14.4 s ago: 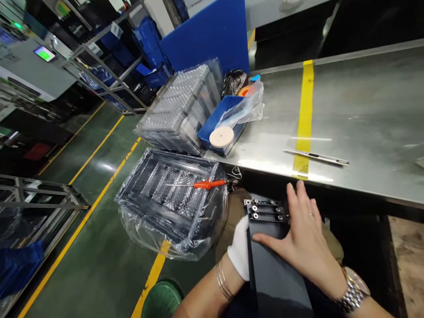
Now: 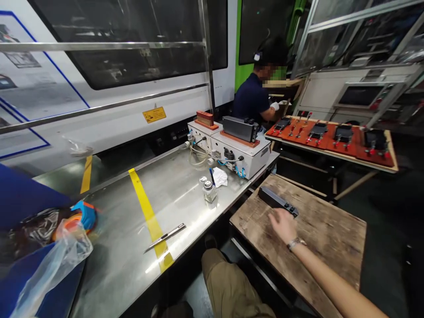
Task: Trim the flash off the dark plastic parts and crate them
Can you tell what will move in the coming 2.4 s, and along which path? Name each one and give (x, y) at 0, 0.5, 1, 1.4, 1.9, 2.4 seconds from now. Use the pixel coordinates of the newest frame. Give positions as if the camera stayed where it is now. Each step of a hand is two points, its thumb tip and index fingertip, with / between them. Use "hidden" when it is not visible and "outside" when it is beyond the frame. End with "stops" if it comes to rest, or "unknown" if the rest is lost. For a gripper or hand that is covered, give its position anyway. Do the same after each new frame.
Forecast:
dark plastic housing: (278, 201) (277, 203) (197, 301) outside outside outside
slim metal trimming knife: (166, 237) (166, 237) (166, 237) (167, 233) (183, 214) hidden
right hand: (265, 216)/(269, 212) (282, 199)/(287, 204) (212, 280)/(206, 258) (176, 229)/(178, 229) (191, 206)/(193, 212) unknown

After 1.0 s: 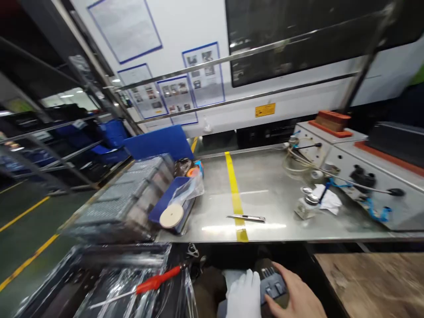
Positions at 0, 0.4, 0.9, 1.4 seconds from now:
dark plastic housing: (255, 292) (214, 308) outside (192, 301)
slim metal trimming knife: (247, 217) (243, 216) (263, 210) hidden
left hand: (254, 296)/(251, 282) (221, 299)/(218, 279) (205, 288)/(206, 272) (181, 276)/(192, 269)
right hand: (272, 291)/(270, 266) (248, 218)/(249, 219) (269, 208)/(271, 215) unknown

